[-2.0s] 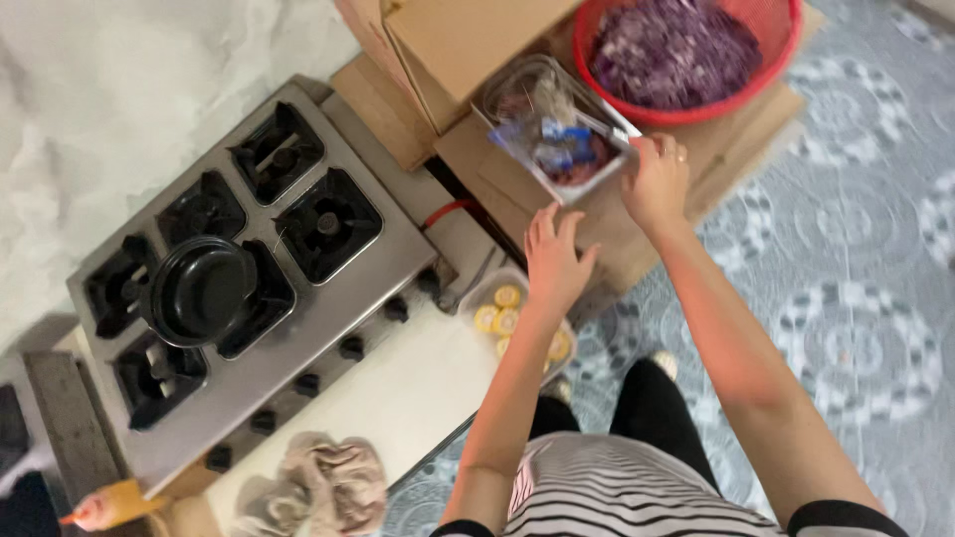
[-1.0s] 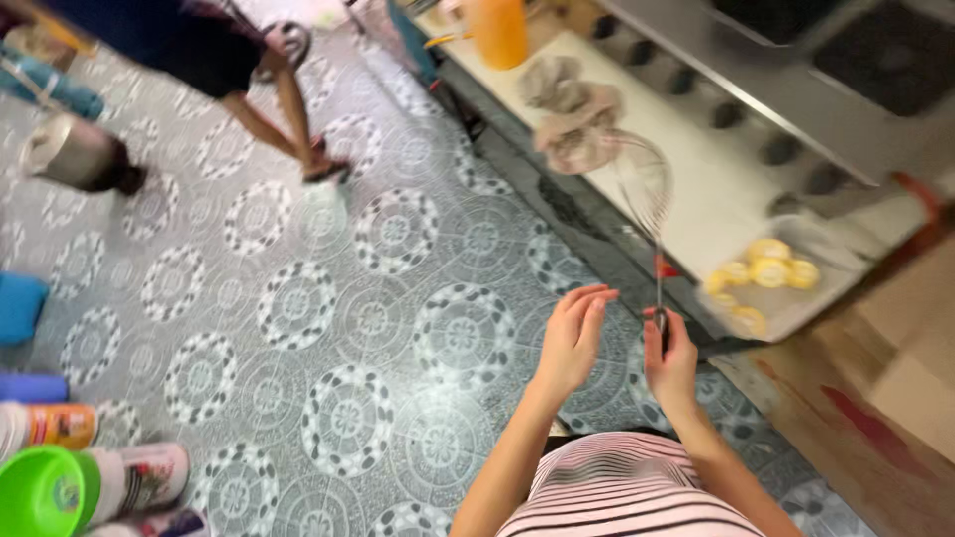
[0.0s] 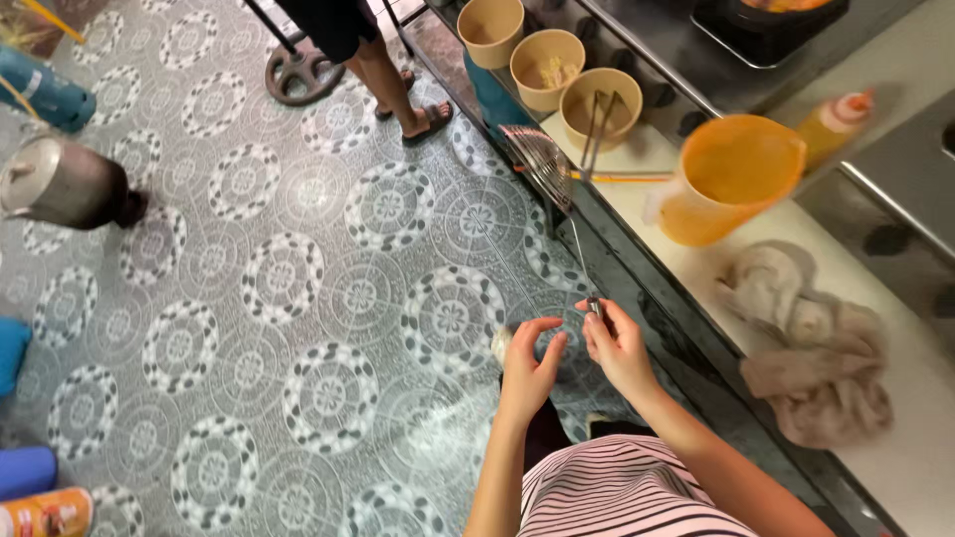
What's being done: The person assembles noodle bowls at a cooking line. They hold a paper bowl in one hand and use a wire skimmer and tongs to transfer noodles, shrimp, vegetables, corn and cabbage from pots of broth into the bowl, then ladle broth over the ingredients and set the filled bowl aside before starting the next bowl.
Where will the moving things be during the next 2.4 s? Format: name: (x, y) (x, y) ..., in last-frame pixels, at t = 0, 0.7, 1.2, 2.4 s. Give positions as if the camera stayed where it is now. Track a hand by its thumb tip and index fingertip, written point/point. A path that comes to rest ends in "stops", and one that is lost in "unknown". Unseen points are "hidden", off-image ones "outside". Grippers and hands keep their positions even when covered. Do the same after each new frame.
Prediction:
wire skimmer with metal handle: (570, 216) (603, 60) (613, 6) outside
left hand: (563, 337)/(558, 324) (520, 115)/(523, 109) (488, 62)/(491, 63) (521, 39)/outside
right hand: (591, 316)/(580, 309) (548, 146)/(548, 136) (543, 80)/(557, 72) (549, 29)/(565, 28)

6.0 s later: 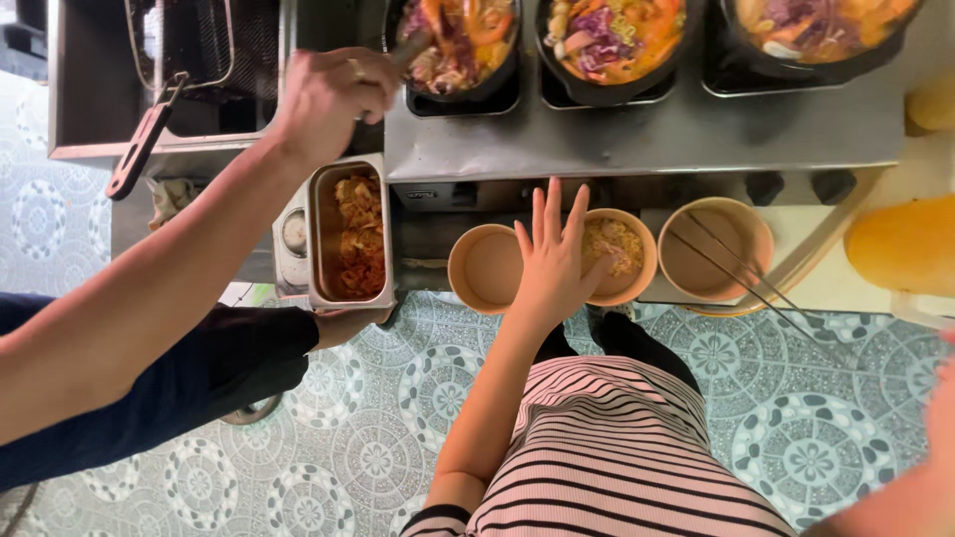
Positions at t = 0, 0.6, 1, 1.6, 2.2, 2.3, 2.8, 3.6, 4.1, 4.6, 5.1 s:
wire skimmer with metal handle: hidden (583, 73) (522, 29) (496, 52) (456, 37) (472, 9) (524, 2) (507, 46) (507, 45) (525, 41) (544, 37)
empty brown paper bowl: (488, 268) (488, 268) (504, 268) (506, 265) (504, 240) (505, 231) (492, 208) (475, 193) (487, 227) (479, 256) (475, 253)
left hand: (610, 261)/(581, 191) (527, 276)/(488, 235) (481, 276)/(461, 269) (474, 282)/(470, 288) (464, 255)/(454, 259) (463, 246)/(452, 252) (450, 235)/(443, 235) (434, 227)/(430, 211) (450, 250)/(444, 236) (472, 274)/(445, 261) (597, 300)/(592, 304)
right hand: (884, 280)/(917, 250) (627, 159)/(636, 124) (554, 76)/(551, 40) (534, 117)/(537, 86) (530, 123)/(528, 82) (537, 89)/(532, 47) (598, 49)/(610, 75) (570, 79)/(557, 95) (564, 83)/(565, 104) unknown

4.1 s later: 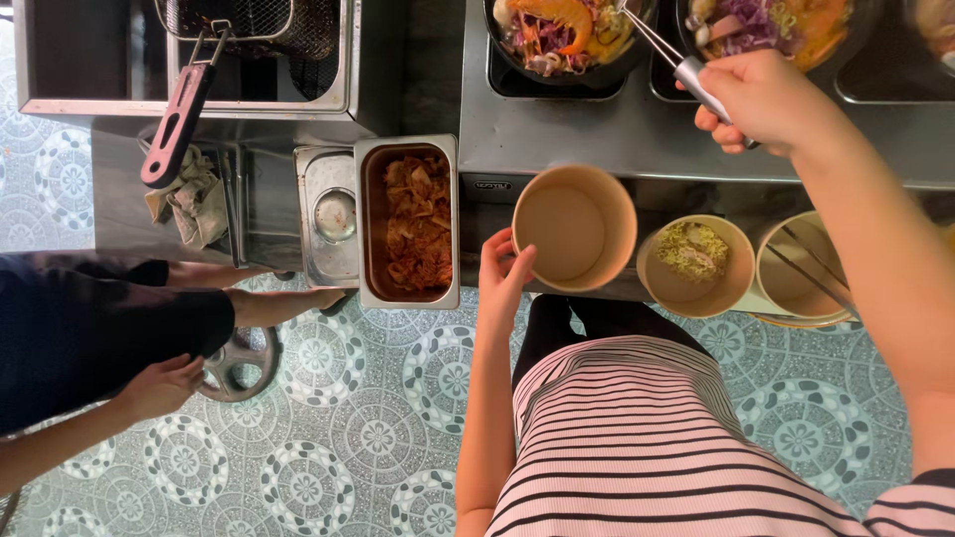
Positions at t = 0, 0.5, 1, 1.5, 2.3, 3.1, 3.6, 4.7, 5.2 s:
wire skimmer with metal handle: (636, 22) (660, 21) (686, 19) (712, 16) (629, 36) (640, 44) (620, 41) (663, 15) (705, 9)
empty brown paper bowl: (573, 228) (555, 257) stops
brown paper bowl with noodles: (695, 265) (695, 265) (687, 267) (698, 284) (505, 136) (489, 121) (489, 117) (474, 80) (471, 64)
left hand: (530, 252)/(514, 233) (543, 275)/(514, 260) (658, 302)/(652, 305) (641, 321)/(621, 294) (469, 188)/(467, 168) (457, 180)/(452, 160) (458, 176)/(451, 158) (445, 124)/(431, 121) (443, 102)/(425, 105)

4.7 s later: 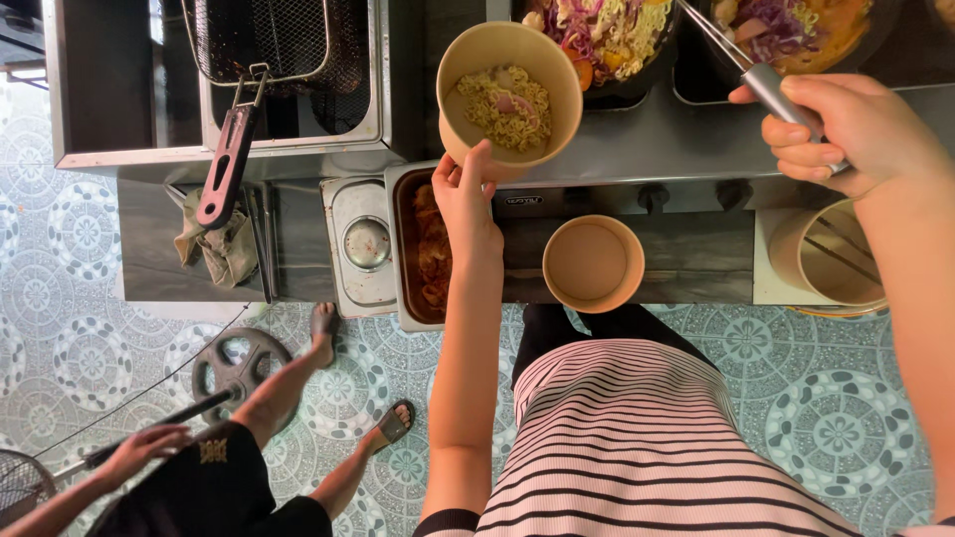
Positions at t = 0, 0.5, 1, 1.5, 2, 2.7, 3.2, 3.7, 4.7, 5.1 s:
wire skimmer with metal handle: (698, 21) (746, 11) (775, 3) (853, 10) (825, 4) outside (694, 42) (703, 16) (725, 75) (748, 46)
brown paper bowl with noodles: (509, 98) (505, 84) (515, 75) (521, 75) (542, 69) (591, 16) (604, 4) (605, 4) outside (575, 3)
left hand: (482, 144)/(463, 143) (480, 122)/(456, 127) (487, 108)/(466, 114) (497, 103)/(465, 117) (526, 93)/(480, 110) (567, 32)/(555, 55) (593, 15)/(544, 40) (579, 21)/(561, 42) (572, 24)/(521, 46) (580, 43)/(528, 61)
right hand: (791, 87)/(743, 101) (831, 64)/(767, 79) (858, 42)/(780, 64) outside/(809, 30) outside/(854, 11) (916, 67)/(813, 88) (802, 138)/(780, 159) (796, 146)/(823, 114) (778, 197)/(736, 191) (790, 197)/(752, 182)

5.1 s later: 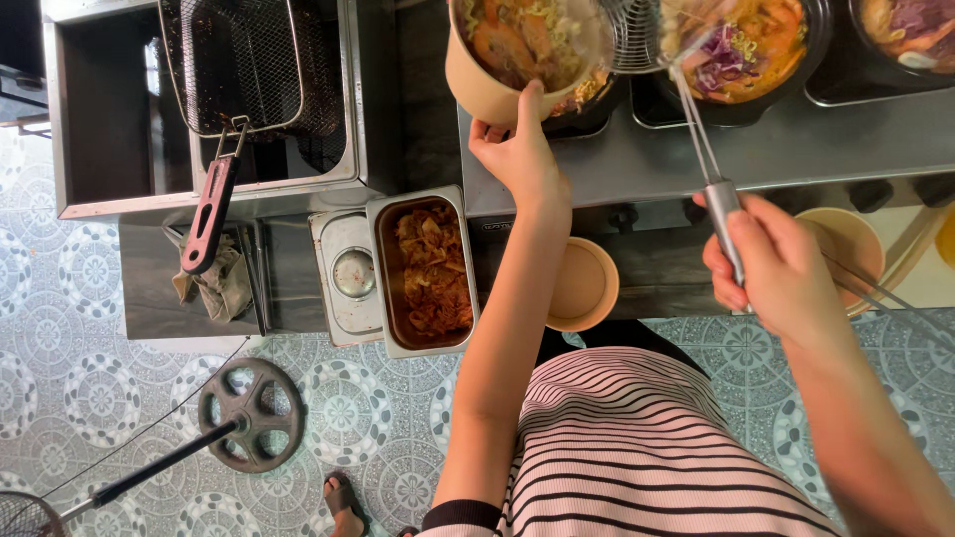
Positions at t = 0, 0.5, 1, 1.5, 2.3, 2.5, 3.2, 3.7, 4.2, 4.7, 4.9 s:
wire skimmer with metal handle: (680, 82) (627, 84) (633, 73) (719, 44) (720, 27) (707, 30) (690, 52) (731, 16) (691, 31) (587, 75) (608, 45)
brown paper bowl with noodles: (525, 48) (547, 50) (562, 44) (564, 46) (579, 43) (584, 41) (579, 75) (573, 89) (477, 126) (483, 188) (487, 187)
left hand: (531, 85)/(489, 100) (533, 95)/(526, 99) (534, 97)/(533, 97) (519, 101)/(526, 98) (522, 87)/(532, 91) (528, 84)/(535, 88) (486, 85)/(508, 95) (501, 111)/(512, 117) (427, 181)/(438, 173) (438, 237)/(445, 222) (443, 234)/(450, 219)
right hand: (732, 219)/(699, 205) (710, 210)/(723, 166) (705, 203)/(718, 162) (745, 189)/(747, 149) (754, 159)/(767, 117) (765, 153)/(776, 114) (776, 139)/(744, 131) (850, 159)/(820, 119) (735, 120)/(737, 85) (667, 160)/(664, 114) (686, 136)/(688, 89)

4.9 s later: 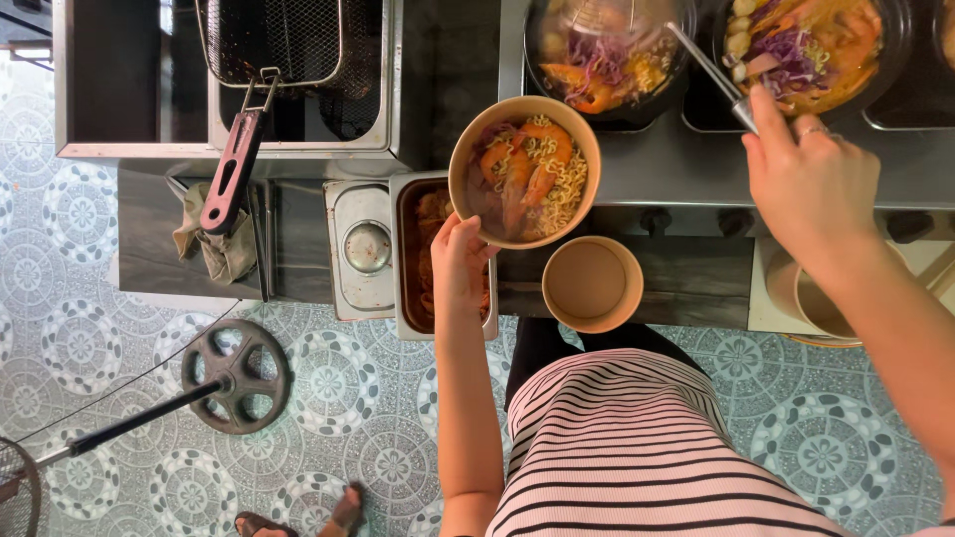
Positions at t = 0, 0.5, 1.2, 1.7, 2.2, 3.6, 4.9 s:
wire skimmer with metal handle: (679, 36) (647, 70) (701, 35) (712, 44) (651, 93) (687, 67) (827, 51)
brown paper bowl with noodles: (524, 173) (532, 175) (530, 173) (515, 165) (514, 158) (506, 120) (543, 64)
left hand: (473, 218)/(480, 203) (481, 220)/(489, 206) (481, 219)/(488, 204) (479, 215)/(477, 203) (480, 206)/(477, 195) (473, 167)/(464, 162) (511, 90)/(503, 97)
right hand: (746, 144)/(758, 93) (707, 170)/(711, 129) (753, 108)/(767, 73) (812, 83)/(808, 102) (724, 155)/(722, 175) (779, 149)/(744, 166) (914, 100)/(833, 131)

